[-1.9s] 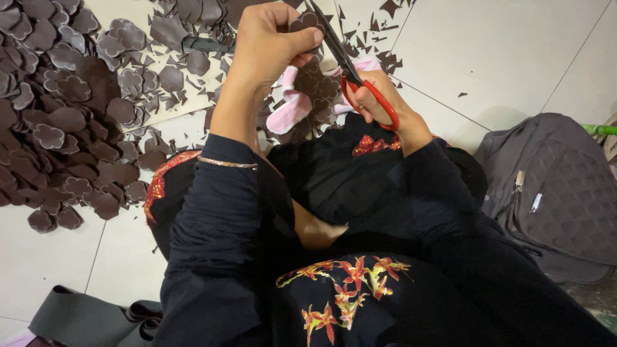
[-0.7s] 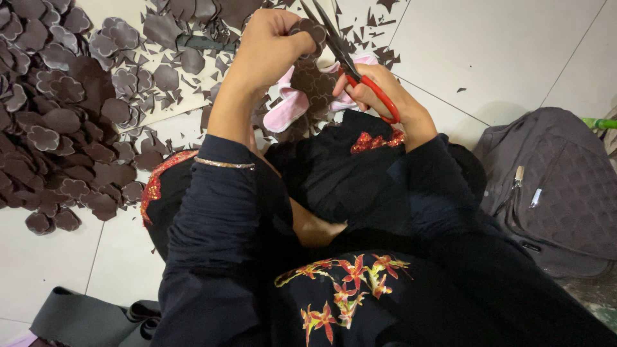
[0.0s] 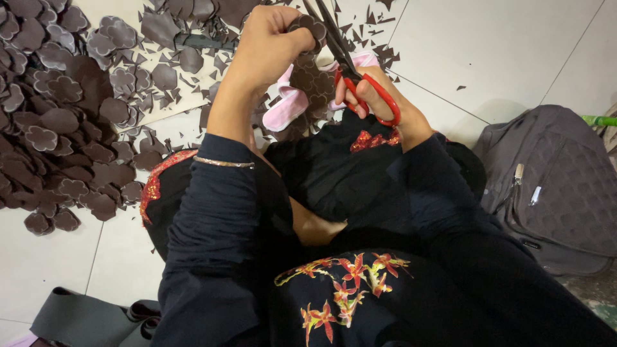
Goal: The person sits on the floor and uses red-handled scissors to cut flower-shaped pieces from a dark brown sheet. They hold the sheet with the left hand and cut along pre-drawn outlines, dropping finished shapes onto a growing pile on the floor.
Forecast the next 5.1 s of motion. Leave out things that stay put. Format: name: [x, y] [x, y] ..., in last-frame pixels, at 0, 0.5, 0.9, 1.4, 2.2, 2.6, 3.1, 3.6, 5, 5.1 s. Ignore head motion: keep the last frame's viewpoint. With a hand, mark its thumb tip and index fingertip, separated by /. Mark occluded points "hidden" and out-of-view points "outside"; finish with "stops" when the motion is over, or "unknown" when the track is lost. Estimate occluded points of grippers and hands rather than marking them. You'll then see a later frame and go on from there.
red-handled scissors: [351, 71] [363, 55] [380, 40] [387, 38] [351, 66] stops
brown flower-shaped piece: [309, 33] [313, 29] [334, 45] [338, 52] [321, 41] stops
left hand: [309, 41]/[313, 43] [311, 25]/[313, 36] [335, 54]/[334, 47] [335, 45]/[338, 53] [322, 31]/[319, 46] stops
right hand: [368, 87]/[343, 103] [371, 70]/[347, 84] [351, 62]/[350, 61] [355, 58]/[355, 62] [361, 80]/[332, 92] [364, 85]/[333, 93] [373, 86]/[337, 100] [383, 75]/[332, 101] [370, 85]/[339, 99] [372, 84]/[339, 101]

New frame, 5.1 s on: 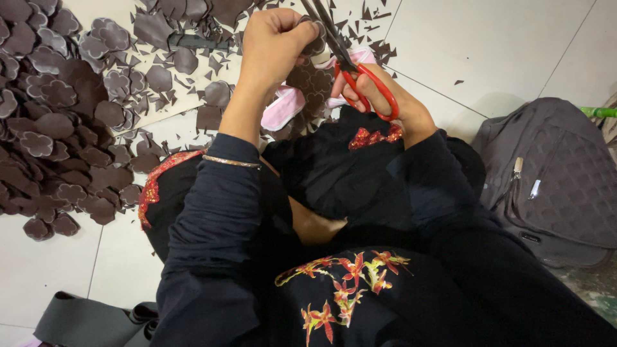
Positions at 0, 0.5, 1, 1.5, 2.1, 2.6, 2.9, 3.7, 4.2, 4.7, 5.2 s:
red-handled scissors: [348, 64] [349, 64] [351, 62] [365, 40] [370, 36] [373, 31] [378, 29] [345, 52] [362, 38] [395, 35] [385, 29]
brown flower-shaped piece: [313, 35] [313, 34] [312, 35] [326, 40] [273, 11] hidden hidden hidden hidden hidden hidden
dark brown sheet with flower outlines: [311, 87] [311, 87] [311, 87] [311, 87] [311, 87] [311, 87] [311, 87] [328, 62] [331, 36] outside hidden
left hand: [315, 25]/[314, 39] [314, 22]/[312, 38] [315, 26]/[315, 37] [314, 22]/[323, 38] [261, 10]/[262, 8] unknown
right hand: [369, 78]/[337, 97] [361, 80]/[333, 93] [369, 71]/[343, 92] [348, 57]/[342, 61] [349, 53]/[347, 63] [356, 45]/[349, 56] [360, 43]/[353, 54] [333, 70]/[355, 71] [337, 56]/[350, 52] [372, 50]/[395, 42] [375, 34]/[384, 34]

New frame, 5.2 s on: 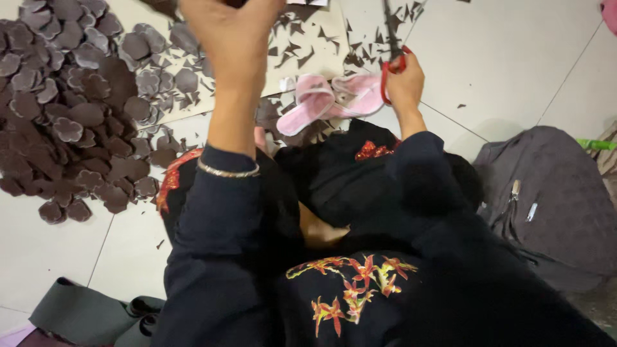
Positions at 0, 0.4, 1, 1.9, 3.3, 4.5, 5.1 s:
red-handled scissors: [395, 54] [372, 32] [260, 6] [371, 74] [361, 82] [362, 76] [366, 77]
dark brown sheet with flower outlines: [231, 4] outside outside outside outside outside outside
left hand: outside/[258, 7] outside/[135, 34] outside outside outside [338, 16]/[362, 8] [341, 17]/[369, 24]
right hand: [386, 58]/[394, 59] [348, 43]/[354, 36] [241, 18]/[239, 14] [365, 81]/[358, 68] [349, 98]/[344, 90] [361, 85]/[344, 95] [368, 88]/[354, 103]

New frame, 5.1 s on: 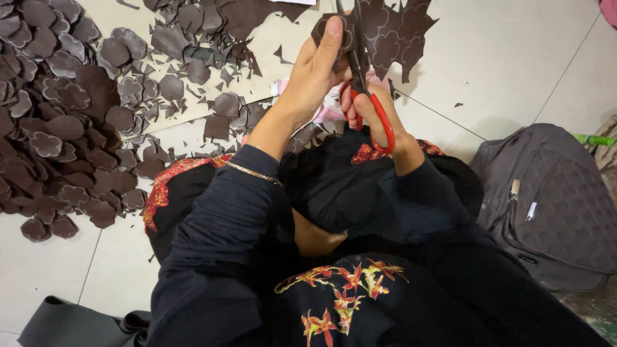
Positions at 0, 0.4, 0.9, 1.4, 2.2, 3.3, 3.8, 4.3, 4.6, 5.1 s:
red-handled scissors: [361, 85] [361, 85] [361, 83] [361, 81] [374, 69] [368, 76] stops
left hand: [332, 24]/[362, 30] [333, 24]/[360, 35] [333, 23]/[361, 32] [333, 20]/[358, 33] [326, 27]/[342, 15] [347, 40]/[344, 24] [344, 40]/[344, 25] [344, 41]/[344, 29] [340, 39]/[343, 27] [334, 36]/[334, 27]
right hand: [363, 97]/[348, 111] [364, 96]/[351, 112] [363, 95]/[356, 113] [364, 91]/[358, 112] [376, 82]/[355, 98] [365, 82]/[348, 92] [368, 83]/[352, 101] [376, 88]/[354, 103] [374, 82]/[357, 99] [361, 85]/[347, 91]

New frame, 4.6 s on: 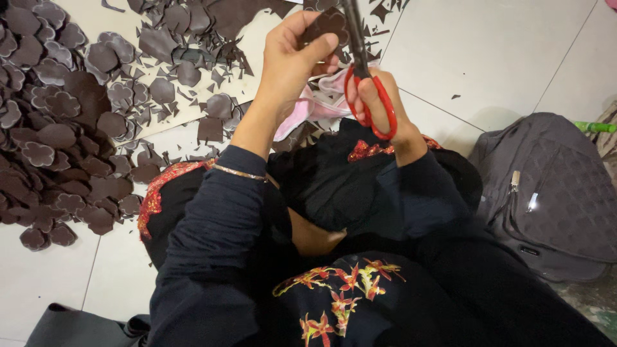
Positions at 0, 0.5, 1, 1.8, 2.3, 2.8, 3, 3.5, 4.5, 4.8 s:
brown flower-shaped piece: [327, 29] [326, 32] [329, 30] [329, 29] [317, 19] [328, 27] [328, 27] [329, 28] [329, 29] [324, 28]
right hand: [368, 81]/[351, 98] [355, 85]/[340, 90] [357, 85]/[341, 95] [364, 84]/[350, 103] [353, 84]/[340, 88] [350, 88]/[336, 92] [354, 86]/[336, 92] [360, 86]/[337, 96] [366, 86]/[350, 101] [369, 87]/[358, 102]

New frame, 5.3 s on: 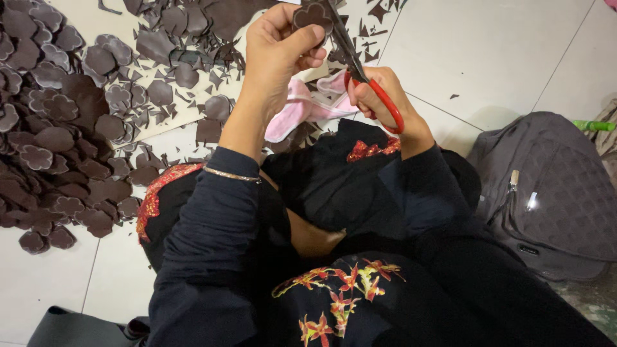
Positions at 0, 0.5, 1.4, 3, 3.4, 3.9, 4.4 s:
red-handled scissors: [359, 73] [354, 73] [354, 73] [367, 41] [364, 45] [362, 47] [370, 52]
brown flower-shaped piece: [313, 18] [314, 15] [315, 14] outside [266, 1] [282, 4] hidden
left hand: [316, 27]/[313, 21] [320, 24]/[316, 24] [322, 22]/[318, 22] outside outside [269, 8]/[264, 1] unknown
right hand: [364, 88]/[360, 103] [359, 86]/[348, 101] [359, 82]/[356, 108] [373, 49]/[346, 77] [372, 50]/[346, 78] [371, 51]/[346, 80] [357, 55]/[357, 73]

